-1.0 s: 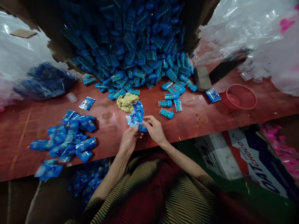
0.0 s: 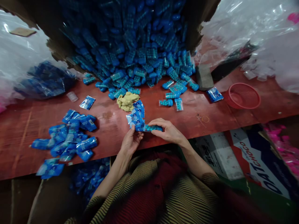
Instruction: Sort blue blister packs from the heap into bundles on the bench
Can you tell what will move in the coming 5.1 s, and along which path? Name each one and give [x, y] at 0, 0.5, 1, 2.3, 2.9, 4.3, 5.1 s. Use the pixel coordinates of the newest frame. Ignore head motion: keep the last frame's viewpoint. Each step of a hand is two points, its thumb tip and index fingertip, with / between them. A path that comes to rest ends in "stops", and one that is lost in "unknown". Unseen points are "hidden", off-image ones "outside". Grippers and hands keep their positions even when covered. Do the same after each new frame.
small blue bottle with teal pattern: [154, 129] [154, 129] [152, 129] [145, 130] [143, 131] [145, 129] [143, 131]
left hand: [135, 124]/[139, 129] [136, 124]/[140, 127] [136, 125]/[139, 127] [144, 126]/[143, 124] [141, 127]/[143, 121] [147, 128]/[148, 122] [145, 129]/[146, 126]
right hand: [152, 131]/[148, 127] [151, 131]/[146, 128] [151, 131]/[146, 127] [148, 129]/[146, 125] [147, 137]/[145, 117] [152, 132]/[146, 118] [142, 138]/[141, 124]

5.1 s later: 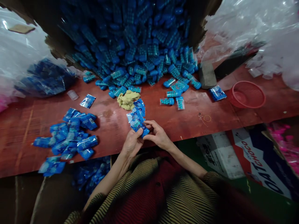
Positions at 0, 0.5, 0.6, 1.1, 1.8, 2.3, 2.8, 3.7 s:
small blue bottle with teal pattern: [143, 130] [75, 132] stops
blue printed plastic sleeve: [142, 129] [75, 132] stops
blue printed plastic sleeve: hidden [137, 123] [137, 123] [137, 123] [138, 123] [136, 125] [137, 126] [130, 128]
left hand: [146, 128]/[146, 125] [88, 132]/[77, 128] [81, 132]/[60, 129] [128, 115]/[125, 108] [135, 126]/[125, 116] [134, 100]/[132, 93] [124, 128]/[122, 123] [136, 128]/[136, 127]
right hand: [142, 138]/[142, 123] [145, 124]/[143, 119] [143, 118]/[140, 114] [131, 102]/[131, 102] [141, 123]/[140, 122] [140, 125]/[141, 119] [142, 123]/[141, 120] [139, 126]/[136, 124]

